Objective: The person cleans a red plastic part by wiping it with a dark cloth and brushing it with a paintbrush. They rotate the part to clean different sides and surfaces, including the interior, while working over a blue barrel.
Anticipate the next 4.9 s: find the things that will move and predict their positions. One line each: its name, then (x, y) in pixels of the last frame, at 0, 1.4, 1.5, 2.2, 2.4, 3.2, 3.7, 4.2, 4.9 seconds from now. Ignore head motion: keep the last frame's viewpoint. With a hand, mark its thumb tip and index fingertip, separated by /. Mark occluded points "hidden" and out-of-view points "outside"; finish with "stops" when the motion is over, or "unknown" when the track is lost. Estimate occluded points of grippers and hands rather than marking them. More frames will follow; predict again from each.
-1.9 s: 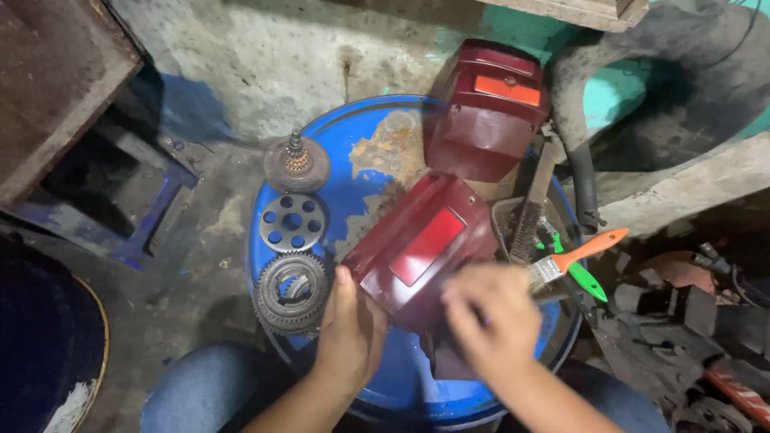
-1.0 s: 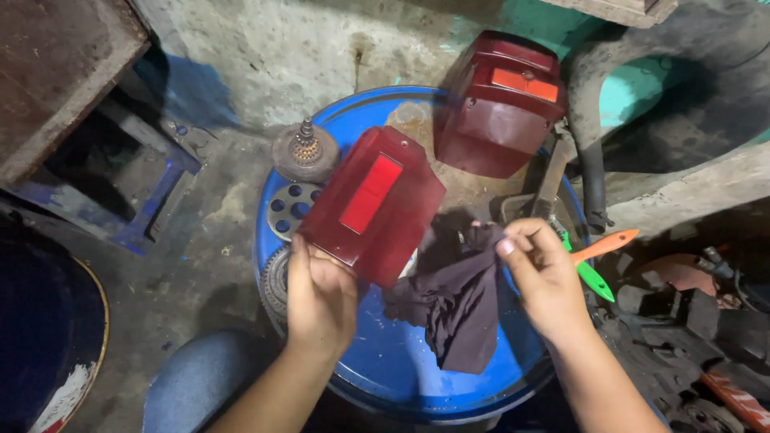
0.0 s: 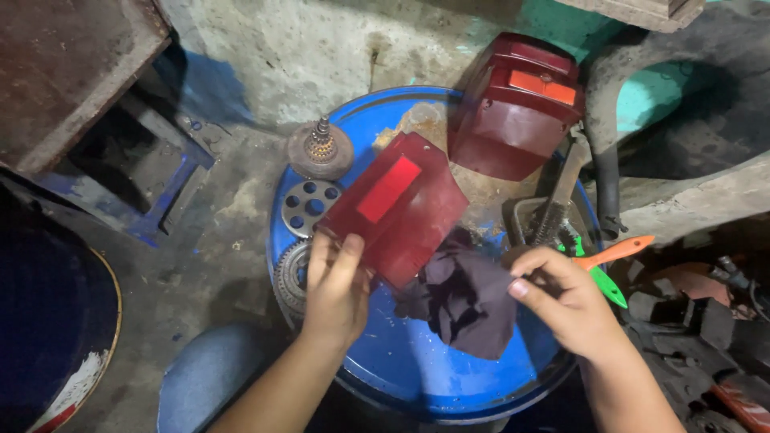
red plastic tail light cover: (395, 207) (395, 213) (393, 212) (382, 208) (385, 210) (419, 243) (413, 250) stops
dark cloth: (463, 301) (443, 316) (443, 316) (449, 302) (459, 299) (467, 304) (448, 319) (444, 327) (434, 333)
left hand: (356, 238)/(351, 211) (352, 239)/(350, 205) (347, 240)/(346, 204) (337, 221)/(341, 199) (342, 233)/(339, 199) (404, 267)/(389, 206) (370, 258)/(374, 234) (368, 259)/(371, 233) (373, 255)/(370, 237)
right hand: (515, 286)/(517, 281) (483, 269)/(489, 248) (499, 259)/(488, 252) (518, 252)/(508, 242) (564, 250)/(557, 242) (555, 277)/(557, 271) (440, 321)/(457, 261) (467, 313)/(465, 256) (439, 318)/(431, 300)

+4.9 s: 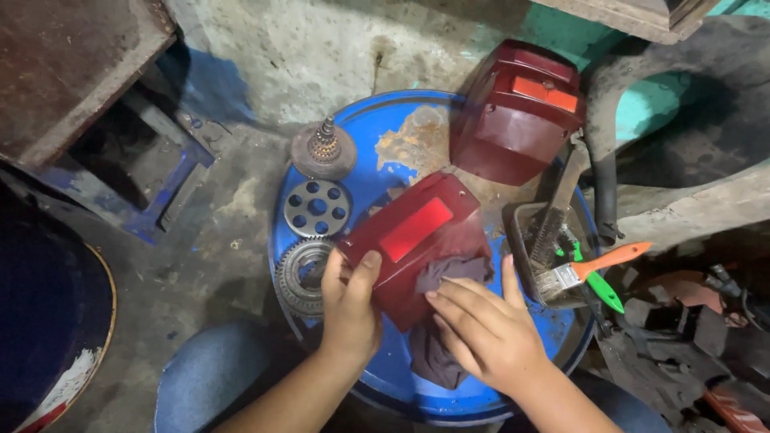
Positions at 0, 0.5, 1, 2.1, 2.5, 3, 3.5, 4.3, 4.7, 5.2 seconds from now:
red plastic tail light cover: (414, 245) (425, 247) (438, 254) (436, 254) (433, 258) (433, 261) (414, 244) (381, 229) (383, 229) (387, 228)
dark cloth: (436, 331) (444, 339) (449, 346) (445, 350) (449, 347) (448, 345) (451, 339) (466, 309) stops
left hand: (376, 254)/(373, 235) (404, 280)/(389, 246) (433, 306)/(405, 275) (419, 296)/(397, 271) (411, 290)/(394, 258) (407, 288)/(392, 251) (391, 277)/(374, 244) (339, 253)/(337, 206) (340, 247)/(341, 202) (344, 245)/(349, 203)
right hand: (440, 317)/(432, 299) (458, 297)/(464, 291) (475, 312)/(468, 298) (457, 328)/(456, 317) (463, 315)/(458, 296) (462, 317)/(456, 296) (452, 304)/(443, 290) (611, 246)/(607, 256) (605, 261)/(602, 261) (631, 255)/(618, 273)

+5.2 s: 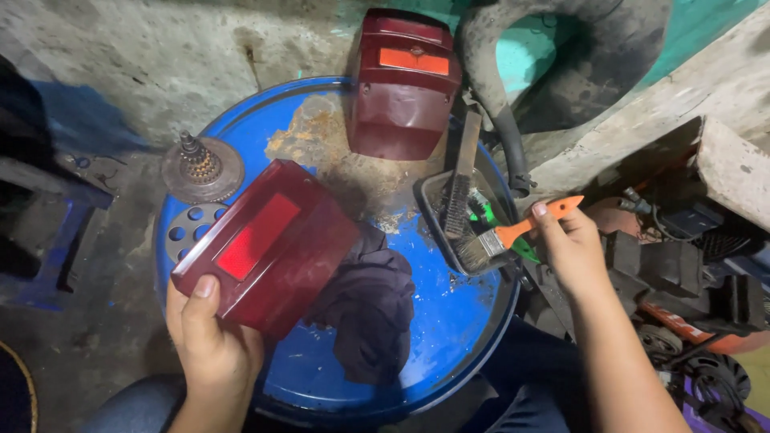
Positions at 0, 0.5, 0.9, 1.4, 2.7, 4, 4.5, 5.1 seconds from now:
red plastic tail light cover: (267, 247) (275, 247) (276, 245) (275, 248) (314, 243) (333, 251) (321, 243) (381, 225)
orange-handled paintbrush: (515, 231) (503, 233) (500, 231) (501, 232) (570, 202) (398, 194) (387, 189) (557, 157)
left hand: (209, 282)/(219, 229) (216, 278)/(225, 227) (220, 276)/(230, 230) (215, 277)/(223, 225) (227, 260)/(268, 216) (249, 237)/(278, 210) (244, 222)/(275, 204) (294, 195)/(331, 173)
right hand: (538, 206)/(532, 226) (503, 211)/(500, 210) (501, 211)/(493, 217) (502, 208)/(497, 221) (600, 182)/(583, 196) (434, 163)/(427, 177) (422, 159)/(425, 171) (599, 120)/(583, 142)

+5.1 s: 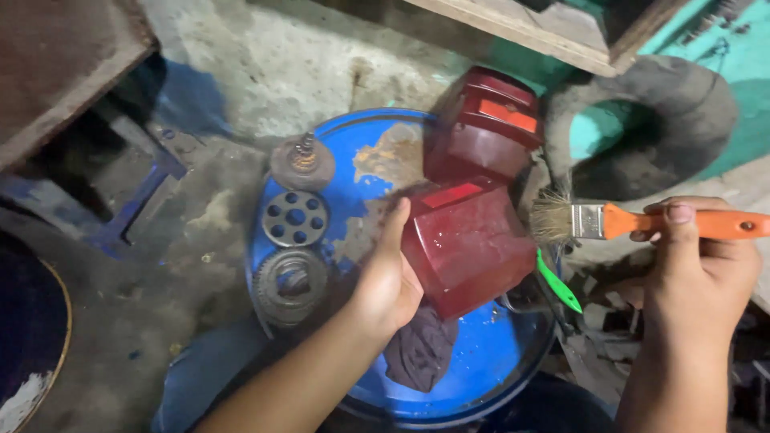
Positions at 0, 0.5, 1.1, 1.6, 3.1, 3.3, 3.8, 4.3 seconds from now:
red plastic tail light cover: (467, 244) (522, 262) (531, 267) (522, 243) (535, 229) (530, 244) (531, 227) (524, 199)
orange-handled paintbrush: (644, 223) (669, 263) (670, 274) (642, 305) (655, 308) (683, 293) (671, 292) (620, 294)
left hand: (404, 201)/(430, 191) (481, 208)/(496, 209) (502, 218)/(509, 219) (496, 207)/(511, 201) (499, 202)/(499, 203) (497, 212)/(504, 210) (494, 201)/(502, 192) (475, 169)/(499, 166)
right hand: (683, 202)/(661, 218) (702, 247)/(676, 261) (690, 264)/(670, 272) (640, 301)/(630, 298) (645, 301)/(637, 300) (694, 300)/(685, 295) (679, 296)/(672, 290) (620, 293)/(614, 292)

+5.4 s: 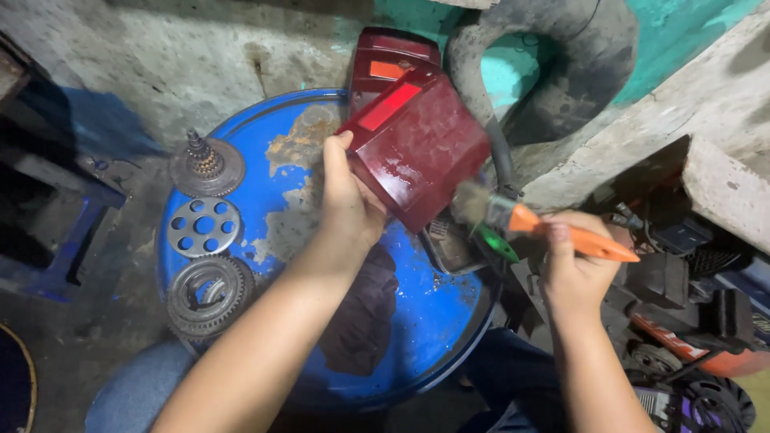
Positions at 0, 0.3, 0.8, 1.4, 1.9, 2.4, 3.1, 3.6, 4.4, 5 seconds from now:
red plastic tail light cover: (415, 147) (422, 157) (397, 142) (349, 106) (248, 174) (257, 201) (292, 223) (296, 230) (310, 236) (313, 231)
dark cloth: (361, 313) (361, 313) (361, 313) (361, 313) (361, 313) (337, 309) (330, 300) (336, 306) (333, 322) (330, 329)
orange-handled paintbrush: (539, 225) (541, 214) (512, 230) (500, 230) (474, 227) stops
left hand: (354, 124)/(384, 125) (362, 134)/(389, 136) (329, 122)/(359, 115) (359, 156)/(318, 124) (182, 190)/(197, 169) (203, 206)/(203, 192) (282, 263)/(267, 223) (287, 259)/(270, 228) (270, 246)/(270, 223) (275, 244)/(271, 220)
right hand: (554, 220)/(549, 222) (550, 209)/(546, 211) (520, 214)/(518, 224) (522, 203)/(534, 206) (413, 247)/(406, 244) (395, 260)/(397, 272) (382, 231)/(374, 227) (375, 233)/(367, 224) (368, 246)/(361, 238) (345, 279)/(338, 270)

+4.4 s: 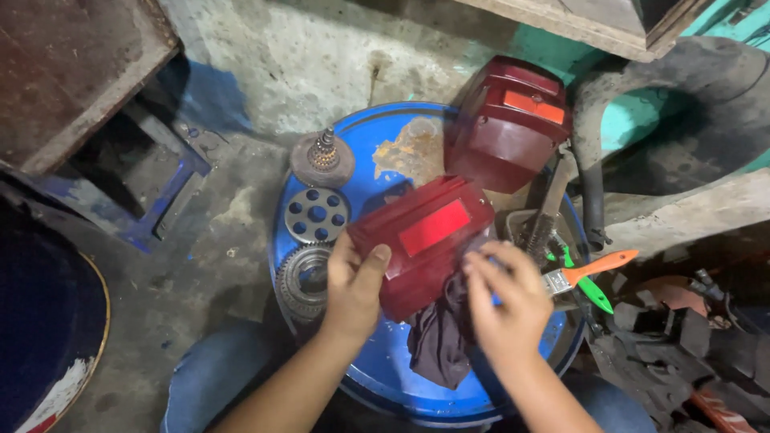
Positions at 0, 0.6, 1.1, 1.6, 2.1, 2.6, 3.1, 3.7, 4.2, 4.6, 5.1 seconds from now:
red plastic tail light cover: (421, 244) (422, 240) (425, 243) (410, 225) (409, 223) (421, 233) (422, 231) (433, 233) (449, 249) (446, 245) (444, 246)
dark cloth: (442, 333) (438, 340) (448, 328) (436, 338) (432, 351) (444, 337) (450, 330) (451, 331) (443, 349) (445, 345) (455, 334)
left hand: (386, 247)/(383, 224) (389, 246)/(380, 221) (383, 246)/(381, 219) (338, 227)/(360, 200) (332, 224)/(359, 203) (346, 226)/(373, 209) (347, 218)/(374, 210) (388, 254)/(388, 217) (409, 265)/(408, 234) (415, 263)/(412, 234) (410, 261)/(405, 230)
right hand: (474, 265)/(469, 257) (448, 293)/(440, 282) (498, 245)/(501, 235) (446, 296)/(445, 289) (430, 316)/(423, 301) (496, 264)/(496, 256) (516, 249)/(522, 239) (521, 249)/(526, 239) (474, 289)/(474, 288) (480, 277)/(481, 271) (516, 249)/(520, 242)

